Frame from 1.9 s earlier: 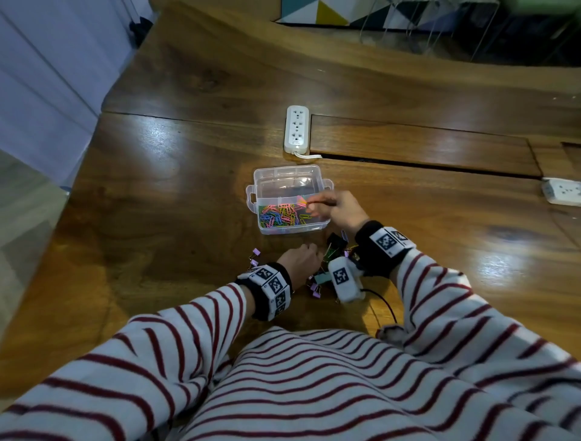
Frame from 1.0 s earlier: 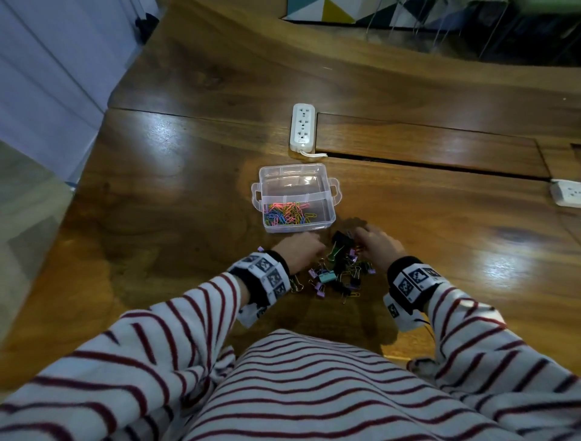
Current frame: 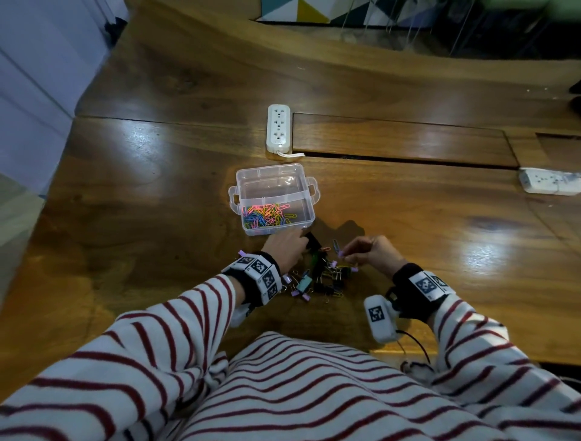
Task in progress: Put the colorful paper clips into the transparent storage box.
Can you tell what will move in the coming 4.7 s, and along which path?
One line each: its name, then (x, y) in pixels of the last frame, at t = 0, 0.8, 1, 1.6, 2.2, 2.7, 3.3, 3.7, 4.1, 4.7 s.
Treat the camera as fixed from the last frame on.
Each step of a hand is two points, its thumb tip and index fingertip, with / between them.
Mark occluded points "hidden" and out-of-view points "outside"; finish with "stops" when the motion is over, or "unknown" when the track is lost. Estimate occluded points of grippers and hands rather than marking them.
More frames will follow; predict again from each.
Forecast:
left hand: (300, 253)/(301, 244) (309, 265)/(322, 251) (308, 268)/(320, 251) (304, 251)/(307, 247) (256, 218)/(261, 213) (314, 247)/(330, 237) (318, 253)/(328, 245) (313, 259)/(318, 252) (280, 213)/(284, 206) (298, 259)/(301, 257)
right hand: (348, 260)/(344, 255) (355, 259)/(348, 249) (349, 260)/(345, 252) (350, 255)/(347, 250) (295, 214)/(282, 210) (351, 255)/(341, 240) (347, 278)/(340, 277) (340, 296)/(338, 284) (351, 274)/(353, 268) (305, 211)/(297, 201)

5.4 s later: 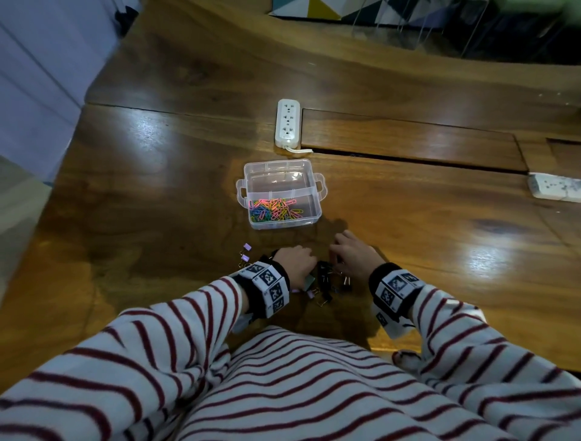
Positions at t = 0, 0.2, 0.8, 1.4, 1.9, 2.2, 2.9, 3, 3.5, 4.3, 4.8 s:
transparent storage box: (282, 194) (282, 194) (282, 194) (282, 194) (282, 194) (282, 194) (282, 194) (282, 194) (282, 193) (297, 206) (298, 204)
mint green binder clip: (309, 281) (308, 270) (294, 265) stops
left hand: (309, 280)/(308, 262) (304, 265)/(304, 253) (296, 250)/(299, 246) (327, 262)/(334, 256) (324, 265)/(328, 262) (306, 246)/(309, 241) (256, 199)/(254, 198) (262, 195)/(262, 190) (266, 197)/(276, 191) (266, 213)/(260, 189) (250, 263)/(254, 260)
right hand: (336, 262)/(333, 254) (338, 254)/(338, 246) (329, 264)/(329, 259) (350, 260)/(347, 252) (343, 291)/(334, 282) (353, 246)/(352, 237) (342, 240)/(340, 234) (342, 242)/(340, 237) (351, 246)/(347, 233) (349, 238)/(350, 236) (317, 209)/(305, 207)

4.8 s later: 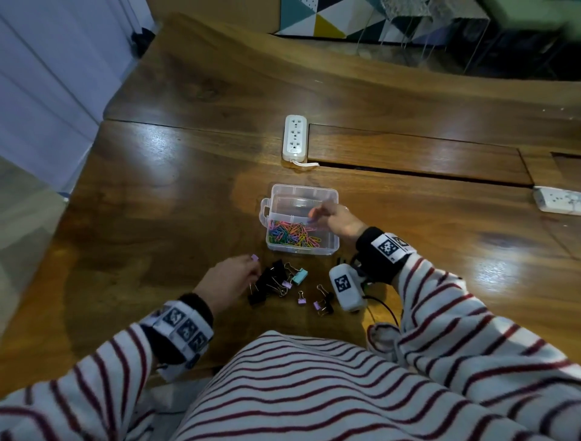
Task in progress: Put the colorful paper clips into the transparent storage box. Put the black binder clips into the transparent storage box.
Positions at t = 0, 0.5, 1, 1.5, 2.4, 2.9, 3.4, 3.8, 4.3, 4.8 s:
large black binder clip: (256, 297) (241, 294) (238, 294) stops
large black binder clip: hidden hidden hidden hidden hidden hidden (290, 265) (290, 265) (310, 248) (330, 229)
green paper clip: hidden hidden hidden hidden hidden hidden hidden (233, 234) (283, 203) hidden
left hand: (257, 274)/(261, 271) (243, 296)/(248, 280) (262, 290)/(265, 282) (237, 236)/(243, 233) (188, 251)/(181, 263) (200, 245)/(199, 250) (227, 232)/(231, 232) (240, 223)/(245, 226) (287, 200)/(296, 209) (278, 216)/(292, 211)
right hand: (323, 221)/(312, 219) (383, 260)/(372, 250) (359, 285)/(370, 282) (361, 267)/(363, 259) (287, 282)/(276, 262) (345, 275)/(339, 245) (353, 266)/(345, 255) (363, 281)/(357, 277) (293, 271)/(282, 250) (323, 241)/(324, 229)

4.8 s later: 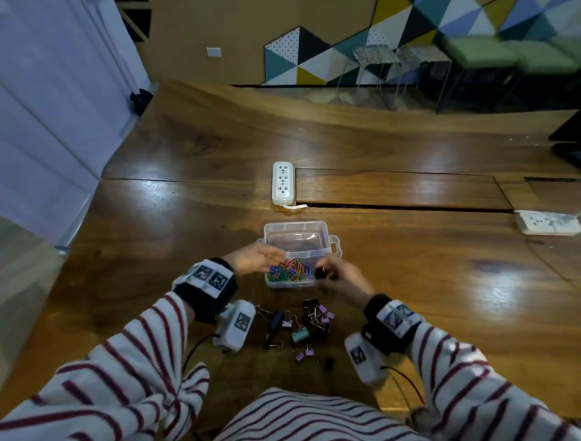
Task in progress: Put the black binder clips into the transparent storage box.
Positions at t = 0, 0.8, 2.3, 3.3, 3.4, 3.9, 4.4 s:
mint green binder clip: (300, 335) (300, 335) (333, 244) (312, 233) stops
large black binder clip: (232, 345) (232, 345) (232, 345) (257, 264) (271, 239) (279, 245) (279, 245)
large black binder clip: (275, 320) (273, 324) (280, 248) (280, 248) (280, 248) hidden hidden
large black binder clip: (321, 272) (305, 244) stops
left hand: (270, 262)/(284, 255) (270, 325)/(290, 303) (250, 259)/(259, 235) (263, 272)/(264, 258) (275, 246)/(276, 235) (266, 244)/(279, 234) (234, 319)/(246, 288)
right hand: (316, 284)/(315, 271) (318, 263)/(307, 256) (337, 245)/(336, 241) (307, 311)/(295, 296) (308, 310)/(296, 294) (330, 239)/(328, 233) (302, 283)/(293, 279)

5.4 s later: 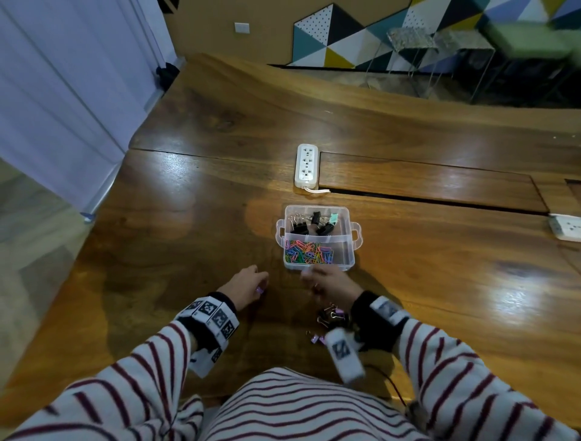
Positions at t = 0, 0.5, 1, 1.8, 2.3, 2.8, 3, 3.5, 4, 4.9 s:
small purple binder clip: (260, 290) (279, 247) (299, 205) hidden hidden hidden hidden hidden hidden hidden
left hand: (261, 292)/(267, 284) (266, 277)/(266, 269) (301, 210)/(301, 204) (320, 302)/(325, 301) (345, 325)/(353, 308) (337, 293)/(338, 291) (309, 263)/(312, 262) (289, 220)/(292, 213) (299, 219)/(309, 210) (315, 340)/(338, 333)
right hand: (302, 275)/(300, 282) (340, 205)/(332, 201) (346, 301)/(324, 285) (348, 304)/(343, 293) (382, 276)/(385, 287) (380, 273)/(366, 273) (364, 244)/(351, 243) (341, 236)/(329, 232) (342, 332)/(327, 313) (353, 303)/(353, 301)

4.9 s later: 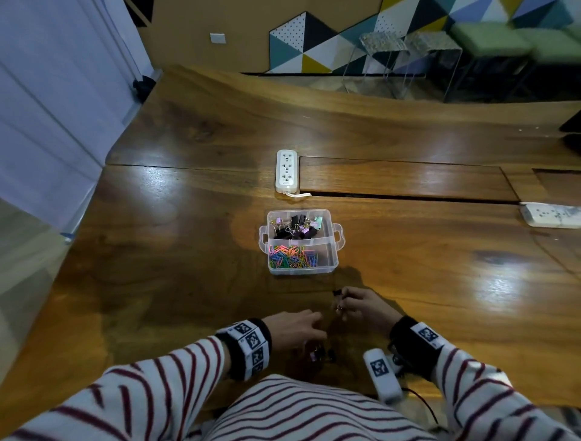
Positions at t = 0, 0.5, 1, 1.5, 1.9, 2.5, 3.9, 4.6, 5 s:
transparent storage box: (301, 242) (301, 242) (301, 242) (301, 242) (302, 241) (294, 258) (292, 293) stops
small black binder clip: (330, 356) (330, 356) (330, 356) (331, 347) (332, 340) (333, 330) hidden hidden hidden
left hand: (304, 343)/(327, 334) (293, 326)/(293, 320) (265, 266)/(263, 264) (269, 224)/(265, 222) (275, 222)/(273, 212) (263, 261)/(262, 248) (256, 300)/(258, 288) stops
right hand: (338, 303)/(339, 302) (337, 241)/(321, 239) (320, 216)/(321, 205) (322, 362)/(301, 336) (305, 364)/(293, 355) (329, 332)/(323, 332) (278, 329)/(258, 306) (306, 305)/(281, 278) (315, 293)/(298, 272)

